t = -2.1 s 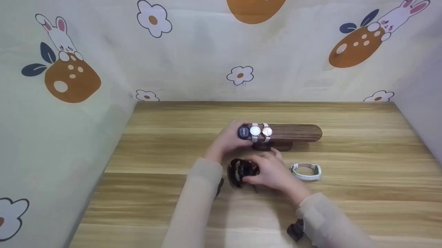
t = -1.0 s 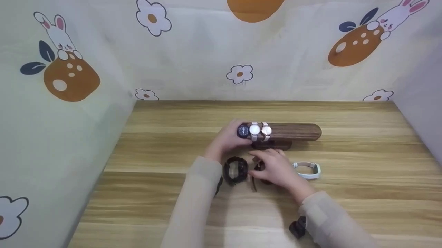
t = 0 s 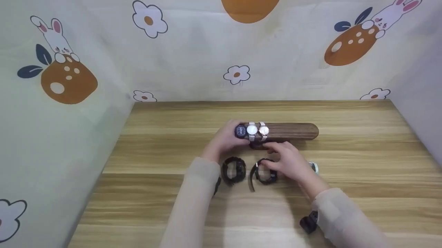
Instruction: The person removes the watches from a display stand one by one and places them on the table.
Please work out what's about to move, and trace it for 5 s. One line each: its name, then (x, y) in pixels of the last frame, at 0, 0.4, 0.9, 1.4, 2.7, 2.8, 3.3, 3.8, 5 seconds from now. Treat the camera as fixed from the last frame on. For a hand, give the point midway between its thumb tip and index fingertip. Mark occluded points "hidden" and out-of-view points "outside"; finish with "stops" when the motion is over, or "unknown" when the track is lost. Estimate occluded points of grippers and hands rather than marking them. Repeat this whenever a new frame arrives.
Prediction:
right hand: (260, 156) (267, 150) (276, 143) (281, 136) stops

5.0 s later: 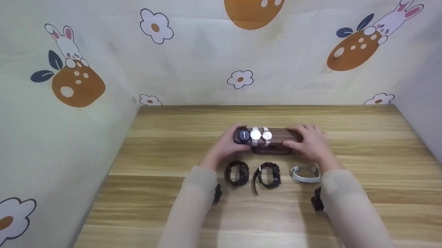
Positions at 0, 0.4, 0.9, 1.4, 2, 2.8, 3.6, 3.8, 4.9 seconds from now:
dark-faced watch with brown strap: (244, 136) (243, 135) (240, 134) (236, 134) (230, 137) (220, 143) (218, 146) (218, 147) (219, 154)
left hand: (245, 138) (244, 138) (240, 136) (236, 136) (230, 138) (221, 145) (220, 149) (220, 150) (219, 157)

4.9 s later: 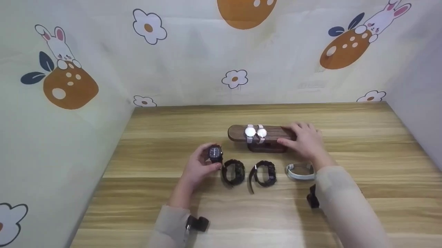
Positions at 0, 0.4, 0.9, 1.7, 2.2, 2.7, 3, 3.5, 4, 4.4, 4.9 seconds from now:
dark-faced watch with brown strap: (215, 154) (220, 159) (221, 163) (228, 172) (228, 177) (231, 184) (231, 185) (232, 191) (236, 198) (237, 203) (237, 204)
left hand: (216, 156) (222, 162) (223, 167) (229, 175) (230, 179) (234, 187) (233, 187) (233, 194) (237, 201) (240, 207) (240, 207)

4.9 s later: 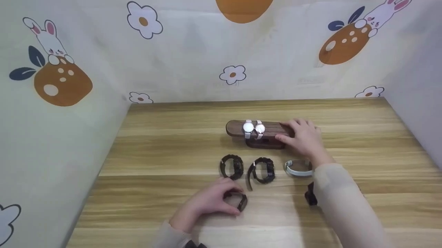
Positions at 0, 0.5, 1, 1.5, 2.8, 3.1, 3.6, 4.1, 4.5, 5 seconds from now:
left hand: (239, 204) (235, 206) (237, 202) (232, 190) (222, 152) (222, 147) (225, 139) (232, 135) (235, 134) (241, 134)

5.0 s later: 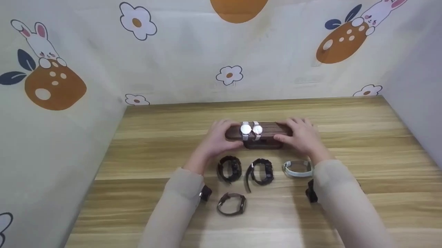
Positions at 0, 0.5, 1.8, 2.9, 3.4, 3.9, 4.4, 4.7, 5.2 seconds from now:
larger white-faced watch with silver strap: (246, 130) (246, 129) (243, 129) (236, 130) (229, 130) (228, 130) (228, 130) (229, 131) (224, 132)
left hand: (239, 136) (243, 133) (245, 132) (238, 133) (230, 132) (230, 133) (230, 133) (230, 134) (224, 134)

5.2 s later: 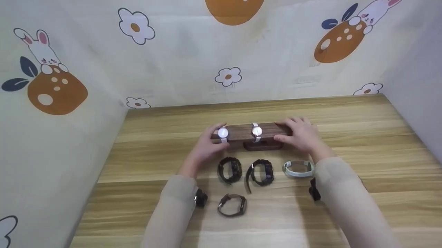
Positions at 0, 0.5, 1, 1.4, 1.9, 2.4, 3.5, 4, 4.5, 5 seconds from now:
larger white-faced watch with silver strap: (223, 133) (221, 135) (230, 143) (236, 149) (246, 159) (255, 171) (267, 194) (268, 196) (269, 198) (272, 201)
left hand: (224, 135) (222, 138) (231, 146) (238, 153) (247, 163) (256, 176) (267, 199) (268, 201) (269, 202) (271, 205)

